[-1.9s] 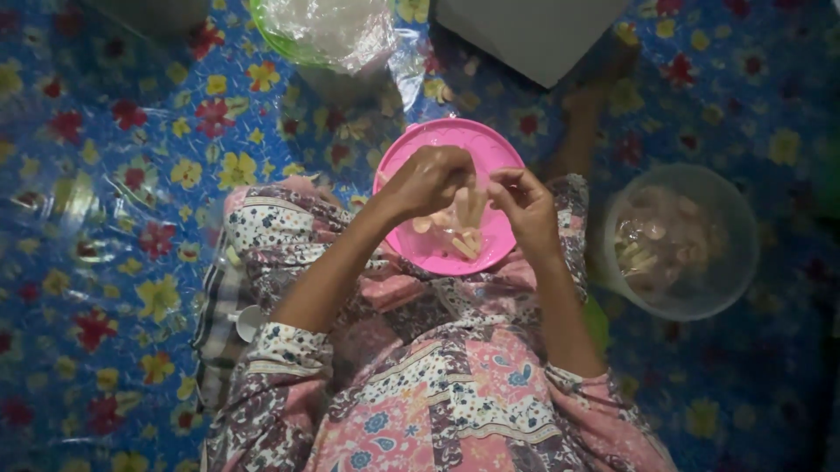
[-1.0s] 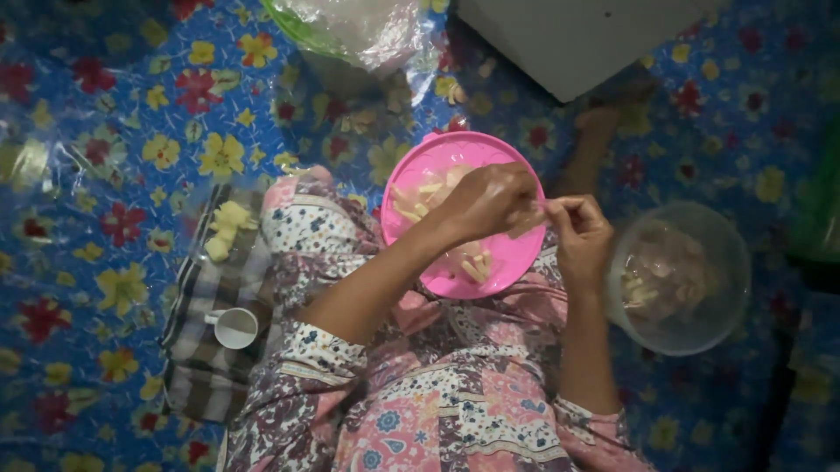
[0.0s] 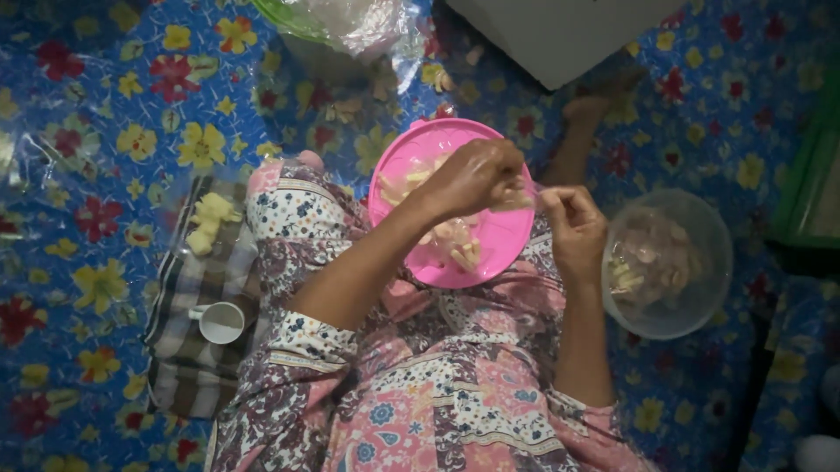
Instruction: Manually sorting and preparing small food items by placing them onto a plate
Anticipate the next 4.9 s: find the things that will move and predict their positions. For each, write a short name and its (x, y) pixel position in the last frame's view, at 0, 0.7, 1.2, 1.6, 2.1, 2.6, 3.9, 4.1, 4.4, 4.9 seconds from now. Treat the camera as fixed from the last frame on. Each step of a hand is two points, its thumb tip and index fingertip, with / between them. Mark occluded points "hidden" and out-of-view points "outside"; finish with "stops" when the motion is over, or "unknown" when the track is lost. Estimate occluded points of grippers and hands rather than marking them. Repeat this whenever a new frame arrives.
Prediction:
small clear bag of yellow sticks: (514, 197) (479, 189) (488, 184) (500, 173) (510, 158) (530, 180) (645, 230) stops
left hand: (518, 192)/(509, 184) (485, 172)/(470, 169) (496, 170)/(486, 169) (509, 149)/(492, 152) (517, 124)/(498, 135) (517, 129)/(483, 141) (438, 140)/(429, 126) (431, 145)/(425, 133) (431, 148)/(430, 129) (447, 152)/(442, 132)
right hand: (543, 193)/(542, 198) (505, 178)/(506, 184) (506, 176)/(507, 177) (524, 165)/(527, 174) (535, 162)/(533, 173) (562, 188)/(559, 194) (465, 231)/(471, 208) (455, 229)/(461, 218) (447, 228)/(459, 203) (467, 217)/(465, 214)

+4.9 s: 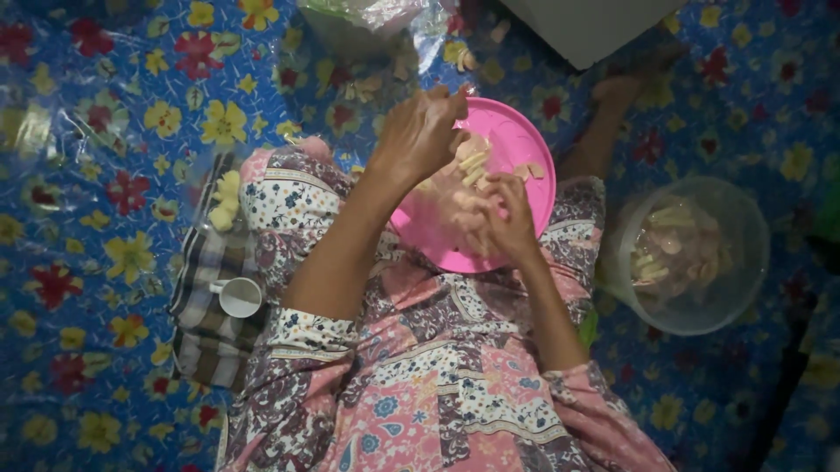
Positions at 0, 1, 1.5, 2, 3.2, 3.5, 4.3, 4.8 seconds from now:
small clear bag of pink slices: (470, 205) (482, 124) (482, 135) (489, 126) (509, 131) (511, 127) (506, 123) (493, 156)
left hand: (466, 132)/(461, 111) (493, 127)/(502, 116) (489, 120)/(491, 112) (493, 119)/(485, 117) (518, 124)/(499, 125) (514, 129)/(500, 125) (500, 106)/(484, 112) (492, 90)/(492, 102)
right hand: (485, 201)/(482, 198) (510, 133)/(548, 86) (503, 123)/(511, 117) (502, 128)/(509, 130) (520, 138)/(522, 140) (531, 136)/(529, 146) (537, 134)/(534, 147) (543, 158)/(544, 163)

